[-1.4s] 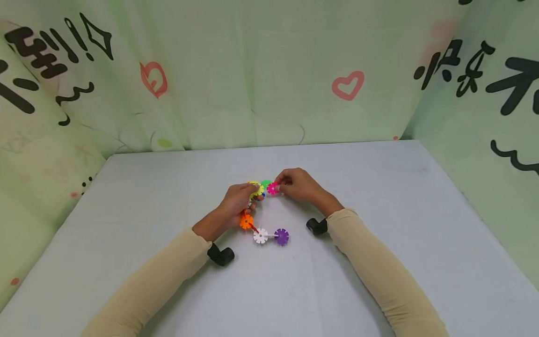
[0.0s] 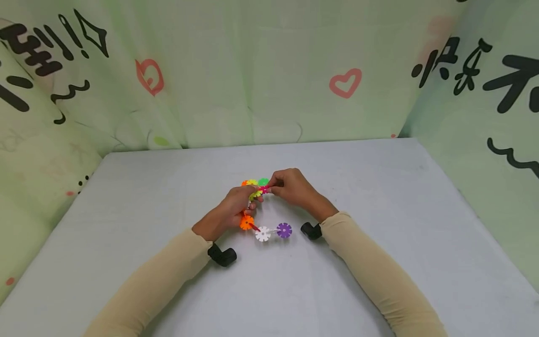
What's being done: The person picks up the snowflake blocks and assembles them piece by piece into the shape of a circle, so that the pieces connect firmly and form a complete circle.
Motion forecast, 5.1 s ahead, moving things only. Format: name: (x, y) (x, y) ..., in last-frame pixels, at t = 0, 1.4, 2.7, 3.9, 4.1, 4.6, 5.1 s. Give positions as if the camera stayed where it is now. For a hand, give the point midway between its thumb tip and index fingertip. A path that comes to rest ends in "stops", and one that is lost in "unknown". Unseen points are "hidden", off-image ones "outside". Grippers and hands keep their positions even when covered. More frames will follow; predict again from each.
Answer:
multicolored snowflake block chain: (248, 223) (257, 235) (257, 232) (258, 234) (257, 232) (255, 233) (254, 237)
pink snowflake block: (265, 190) (259, 193) (258, 192) (257, 192) (256, 190) (248, 191) (236, 200)
green snowflake block: (264, 182) (265, 182) (269, 178) (264, 186) (263, 184) (256, 185) (243, 193)
left hand: (266, 188) (269, 189) (269, 188) (267, 188) (266, 186) (259, 188) (249, 188)
right hand: (277, 189) (272, 181) (276, 177) (272, 184) (270, 182) (273, 182) (266, 189)

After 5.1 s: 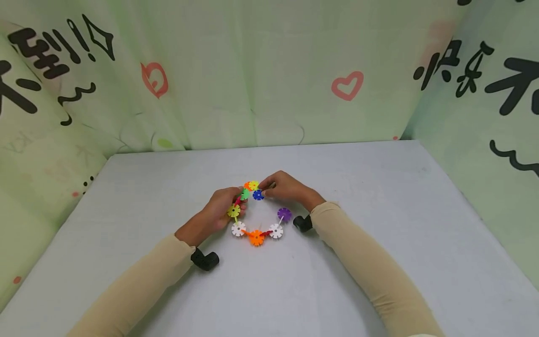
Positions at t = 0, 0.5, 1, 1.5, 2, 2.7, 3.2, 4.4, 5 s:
multicolored snowflake block chain: (256, 238) (255, 238) (255, 241) (259, 241) (259, 242) (261, 248) (264, 244) (260, 244) (263, 241)
pink snowflake block: (238, 201) (237, 201) (243, 201) (249, 201) (249, 203) (242, 209) (238, 210) stops
blue snowflake block: (259, 195) (259, 195) (262, 190) (264, 190) (261, 193) (255, 195) (250, 195) stops
left hand: (251, 189) (249, 190) (256, 191) (263, 190) (265, 193) (257, 192) (261, 192) (258, 191) (258, 189)
right hand: (269, 191) (266, 195) (272, 188) (275, 188) (274, 193) (273, 190) (264, 180) (266, 183) (269, 182)

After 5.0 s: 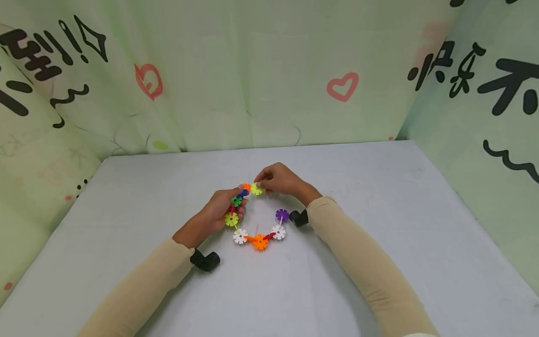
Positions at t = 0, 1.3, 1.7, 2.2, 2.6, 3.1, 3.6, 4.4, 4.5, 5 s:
multicolored snowflake block chain: (259, 242) (265, 240) (262, 239) (261, 238) (259, 238) (258, 240) (268, 240) (275, 237) stops
pink snowflake block: (232, 210) (237, 210) (229, 213) (224, 217) (223, 218) (221, 219) (232, 217) (239, 213) stops
green snowflake block: (237, 201) (240, 202) (233, 203) (226, 208) (225, 208) (224, 210) (235, 207) (241, 204) stops
blue snowflake block: (243, 194) (245, 196) (237, 197) (230, 200) (229, 200) (228, 201) (238, 200) (245, 195) stops
yellow snowflake block: (258, 189) (252, 189) (245, 190) (237, 193) (236, 193) (236, 195) (246, 193) (252, 189) stops
orange snowflake block: (247, 187) (247, 187) (247, 187) (247, 187) (245, 188) (247, 187) (256, 187) (265, 184) stops
right hand: (264, 183) (261, 186) (258, 184) (257, 181) (254, 184) (255, 188) (266, 187) (277, 184) stops

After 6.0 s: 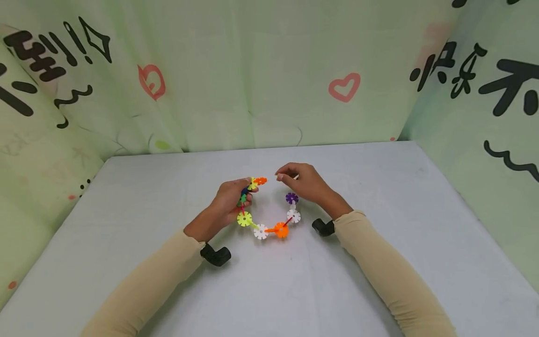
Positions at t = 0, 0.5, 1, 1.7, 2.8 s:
multicolored snowflake block chain: (280, 230) (280, 212) (282, 215) (283, 218) (280, 221)
blue snowflake block: (246, 191) (238, 183) (244, 189) (246, 192) (250, 190)
yellow snowflake block: (253, 184) (243, 173) (250, 181) (254, 184) (256, 183)
orange snowflake block: (260, 181) (250, 169) (259, 177) (262, 182) (264, 183)
left hand: (259, 179) (249, 170) (257, 176) (261, 180) (262, 179)

